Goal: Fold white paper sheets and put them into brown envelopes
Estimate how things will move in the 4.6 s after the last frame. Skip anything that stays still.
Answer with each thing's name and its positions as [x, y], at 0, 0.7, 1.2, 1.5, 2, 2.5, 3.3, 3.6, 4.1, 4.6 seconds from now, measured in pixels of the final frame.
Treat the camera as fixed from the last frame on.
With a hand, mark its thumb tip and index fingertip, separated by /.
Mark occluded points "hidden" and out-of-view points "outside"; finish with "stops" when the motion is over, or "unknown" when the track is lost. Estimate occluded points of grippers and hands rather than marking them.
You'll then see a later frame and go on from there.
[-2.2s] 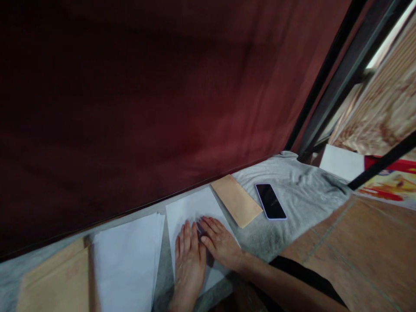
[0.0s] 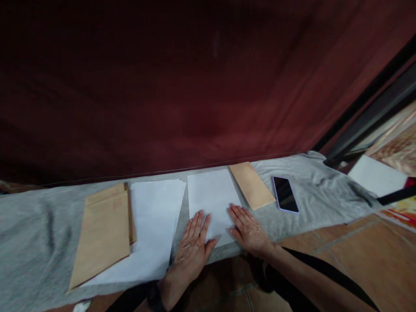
left hand: [213, 239]/[210, 217] [204, 243]/[201, 221] [216, 211]/[215, 194] [210, 199]/[209, 186] [205, 199]/[200, 187] [211, 193]/[208, 182] [209, 203]/[204, 191] [212, 208]/[208, 194] [213, 209]/[209, 195] [211, 211]/[211, 197]
right hand: [232, 230]/[229, 211] [241, 233]/[238, 212] [224, 215]/[221, 200] [215, 198]/[213, 186] [218, 193]/[220, 182] [218, 193]/[221, 181] [218, 192]/[221, 180] [214, 189]/[216, 179] [214, 176]/[220, 168] [218, 221]/[216, 204]

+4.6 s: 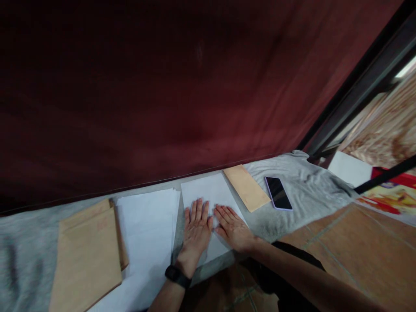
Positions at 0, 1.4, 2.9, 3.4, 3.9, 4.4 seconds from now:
left hand: [209, 218]/[208, 204] [218, 262]/[225, 234] unknown
right hand: [217, 228]/[214, 211] [239, 251]/[225, 229] [244, 226]/[245, 231] [236, 210]/[239, 217] [232, 206]/[232, 200] [231, 206]/[232, 193]

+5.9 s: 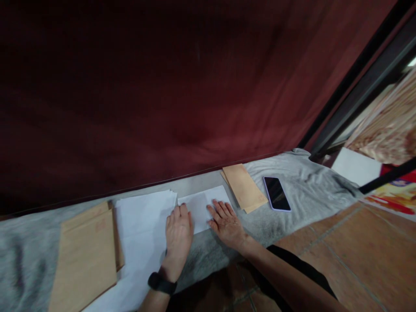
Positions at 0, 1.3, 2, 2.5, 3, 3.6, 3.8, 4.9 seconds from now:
left hand: [190, 215]/[187, 208] [201, 218]/[192, 205] [202, 218]/[192, 205] [202, 218]/[192, 205] [202, 218]/[192, 206] [204, 219]/[194, 205] [200, 221]/[189, 208] [192, 202]/[191, 197]
right hand: [211, 222]/[208, 207] [212, 213]/[213, 197] [229, 207]/[229, 192] [238, 206]/[242, 193] [245, 208]/[245, 196] [213, 220]/[212, 204] [215, 219]/[217, 202] [217, 219]/[219, 202]

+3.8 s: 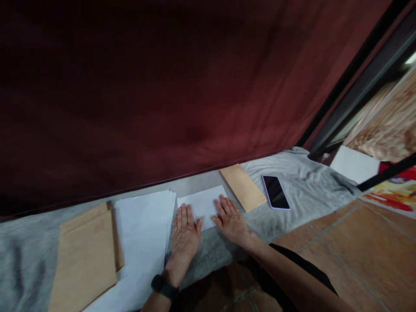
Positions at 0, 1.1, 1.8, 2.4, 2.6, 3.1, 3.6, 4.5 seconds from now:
left hand: [200, 221]/[188, 208] [192, 202]/[190, 197] [186, 211]/[181, 213] [197, 229]/[194, 226] [191, 230]/[187, 225] [217, 219]/[210, 203] [198, 215]/[190, 202] [223, 247]/[219, 222]
right hand: [214, 219]/[216, 202] [217, 218]/[218, 202] [224, 206]/[220, 192] [212, 230]/[207, 213] [213, 231]/[208, 215] [215, 229]/[209, 214] [219, 218]/[219, 205] [216, 197]/[217, 188]

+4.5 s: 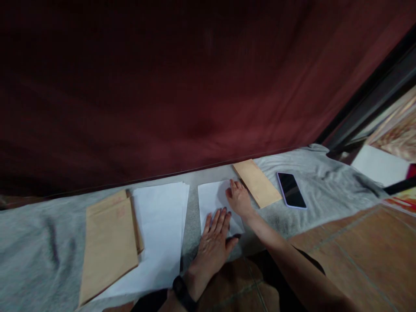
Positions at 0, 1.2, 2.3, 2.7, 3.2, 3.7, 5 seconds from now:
left hand: [237, 240]/[233, 215] [199, 213]/[192, 197] [224, 220]/[213, 203] [212, 223]/[204, 207] [218, 218]/[215, 199] [219, 209]/[217, 194] [223, 237]/[218, 215]
right hand: [228, 191]/[230, 182] [224, 228]/[217, 211] [230, 213]/[227, 199] [236, 214]/[236, 197] [232, 207]/[228, 193] [221, 204]/[219, 193] [233, 206]/[234, 191]

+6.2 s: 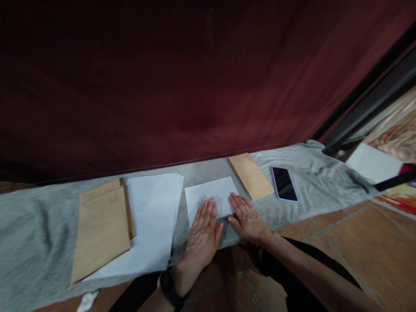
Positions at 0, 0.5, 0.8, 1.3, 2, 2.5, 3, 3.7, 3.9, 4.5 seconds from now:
left hand: [219, 226]/[215, 205] [212, 222]/[204, 202] [216, 206]/[215, 190] [217, 207]/[219, 191] [207, 201]/[205, 185] [204, 204]/[198, 189] [204, 205]/[197, 190] [206, 209]/[200, 193] [221, 224]/[220, 204] [203, 223]/[203, 208]
right hand: [230, 219]/[230, 199] [233, 220]/[236, 200] [224, 204]/[223, 190] [215, 197]/[214, 186] [214, 196]/[214, 184] [220, 199]/[223, 184] [230, 213]/[231, 194] [239, 228]/[238, 208] [240, 227]/[238, 208] [239, 221]/[240, 203]

